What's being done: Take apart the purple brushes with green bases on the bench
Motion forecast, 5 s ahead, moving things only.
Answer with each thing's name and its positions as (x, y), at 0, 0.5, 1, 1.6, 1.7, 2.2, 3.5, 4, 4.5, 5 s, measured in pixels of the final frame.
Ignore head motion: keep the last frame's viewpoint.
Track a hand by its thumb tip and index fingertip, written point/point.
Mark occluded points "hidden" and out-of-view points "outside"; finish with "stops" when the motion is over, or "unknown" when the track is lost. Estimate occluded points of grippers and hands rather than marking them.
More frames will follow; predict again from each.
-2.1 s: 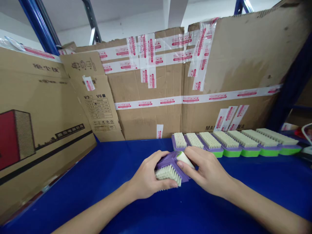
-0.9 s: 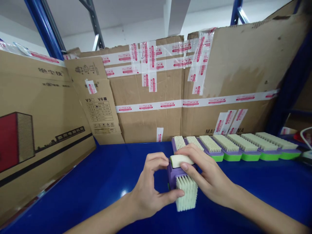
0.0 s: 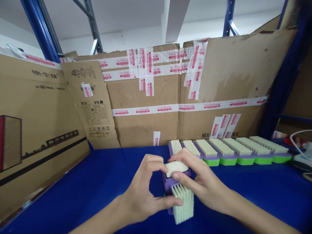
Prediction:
purple brush with white bristles and green end: (179, 197) (180, 197) (180, 198) (180, 200) (180, 200) (181, 199) (179, 189) (171, 183) (168, 176) (167, 175)
small white roller with green ends: (176, 168) (176, 169) (176, 169) (176, 170) (176, 170) (176, 170) (182, 164) (183, 160) (182, 163) (183, 159)
left hand: (180, 207)/(167, 170) (179, 205)/(167, 173) (180, 203)/(166, 181) (180, 205)/(161, 184) (180, 205)/(161, 185) (181, 204)/(160, 185) (186, 216)/(173, 163) (176, 192)/(171, 160) (176, 193)/(168, 160) (175, 186)/(167, 159)
right hand: (173, 174)/(169, 166) (171, 175)/(169, 170) (171, 173)/(171, 171) (172, 174)/(170, 173) (173, 173)/(170, 173) (173, 173)/(170, 170) (177, 167)/(175, 164) (178, 157)/(177, 159) (175, 164)/(175, 163) (180, 156)/(179, 160)

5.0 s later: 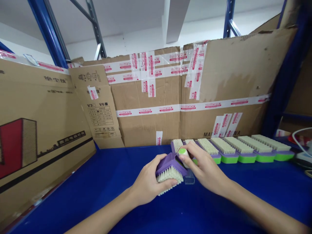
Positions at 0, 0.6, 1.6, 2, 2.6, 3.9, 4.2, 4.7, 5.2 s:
purple brush with white bristles and green end: (170, 172) (165, 166) (160, 165) (160, 165) (160, 165) (160, 165) (162, 164) (163, 160) (166, 159)
small white roller with green ends: (185, 157) (193, 147) (200, 175) (201, 178) (202, 180) (219, 176) stops
left hand: (177, 182)/(170, 157) (171, 169)/(165, 151) (163, 153)/(162, 153) (163, 154)/(162, 153) (163, 154)/(162, 153) (149, 148)/(162, 154) (153, 150)/(163, 152) (159, 154)/(159, 151) (166, 166)/(159, 147)
right hand: (182, 153)/(181, 157) (188, 143)/(188, 147) (194, 164)/(195, 160) (195, 167)/(195, 164) (194, 170)/(195, 167) (194, 138)/(195, 148) (179, 162)/(179, 160) (174, 175)/(172, 157) (174, 176)/(174, 149)

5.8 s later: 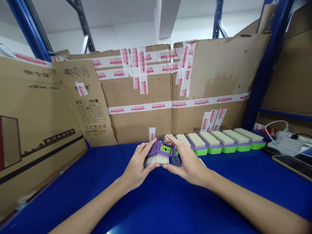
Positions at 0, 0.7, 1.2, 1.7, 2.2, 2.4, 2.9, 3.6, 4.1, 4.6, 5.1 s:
purple brush with white bristles and green end: (159, 154) (159, 159) (160, 159) (158, 158) (158, 158) (157, 157) (157, 154) (157, 157) (158, 157) (160, 160) (160, 160)
small green slotted plastic plate: (166, 150) hidden hidden (163, 149) (164, 153) (164, 149) (164, 148) (166, 154) (165, 156) (167, 161) (168, 161)
left hand: (159, 163)/(156, 140) (153, 158)/(155, 142) (154, 155)/(156, 142) (161, 166)/(155, 143) (164, 167)/(157, 148) (164, 167)/(157, 148) (163, 165)/(156, 146) (162, 167)/(158, 147) (161, 167)/(157, 147) (159, 169)/(160, 147) (158, 168)/(160, 148)
right hand: (164, 166)/(167, 136) (163, 167)/(161, 146) (162, 165)/(164, 150) (163, 164)/(162, 152) (165, 163)/(166, 159) (167, 158)/(167, 158) (169, 158)/(168, 155) (167, 167)/(165, 157) (164, 169)/(159, 151) (162, 176)/(160, 155) (163, 172)/(162, 156)

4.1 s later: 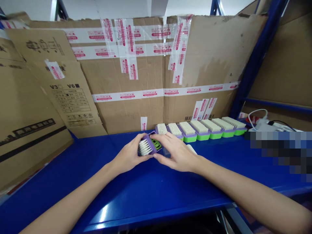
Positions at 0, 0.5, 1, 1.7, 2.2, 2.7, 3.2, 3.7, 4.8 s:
purple brush with white bristles and green end: (148, 146) (150, 148) (150, 148) (147, 144) (145, 142) (147, 146) (150, 142) (145, 135) (144, 139)
small green slotted plastic plate: (156, 144) (158, 148) (158, 148) (155, 142) (151, 141) (159, 140) hidden hidden (156, 158)
left hand: (151, 154)/(147, 135) (150, 157)/(150, 136) (149, 156)/(150, 136) (149, 153)/(148, 135) (143, 151)/(143, 133) (149, 151)/(147, 136) (149, 154)/(146, 137) (140, 133)/(135, 125) (140, 138)/(131, 123)
right hand: (154, 156)/(150, 139) (152, 162)/(151, 143) (153, 159)/(152, 144) (155, 152)/(155, 141) (156, 149)/(155, 138) (156, 148)/(153, 129) (157, 142)/(158, 130) (153, 147)/(159, 131) (150, 162)/(153, 132)

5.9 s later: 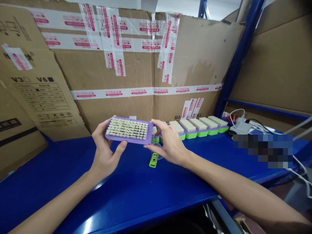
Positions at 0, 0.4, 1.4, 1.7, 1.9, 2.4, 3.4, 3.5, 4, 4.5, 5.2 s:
purple brush with white bristles and green end: (129, 131) (140, 122) (130, 131) (126, 137) (128, 141) (133, 150) (139, 139) (137, 143) (136, 145) (136, 145) (135, 149)
left hand: (128, 141)/(110, 121) (131, 141)/(120, 122) (125, 139)/(136, 141) (118, 134)/(130, 131) (122, 135)/(129, 132) (121, 138)/(135, 150) (136, 148)/(126, 127) (131, 146)/(130, 130) (134, 151)/(135, 139) (134, 152)/(137, 135) (130, 153)/(134, 137)
right hand: (145, 147)/(150, 119) (150, 137)/(160, 114) (145, 152)/(146, 128) (141, 163)/(135, 135) (141, 160)/(136, 138) (145, 149)/(151, 121) (143, 150)/(150, 126) (141, 155)/(148, 130) (137, 155)/(142, 135) (137, 155)/(141, 136) (136, 161)/(139, 140)

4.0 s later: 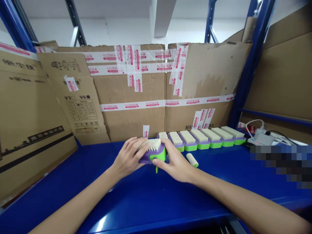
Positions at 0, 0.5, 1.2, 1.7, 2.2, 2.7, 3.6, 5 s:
left hand: (149, 158)/(151, 145) (149, 159)/(152, 143) (146, 159)/(151, 144) (148, 157)/(150, 143) (148, 157)/(148, 145) (146, 155)/(148, 146) (143, 153)/(150, 146) (146, 155)/(155, 147)
right hand: (152, 161)/(156, 143) (153, 160)/(156, 144) (152, 166)/(154, 148) (153, 164)/(155, 147) (155, 163)/(155, 147) (155, 163)/(155, 146) (156, 162)/(155, 147) (160, 164)/(157, 146)

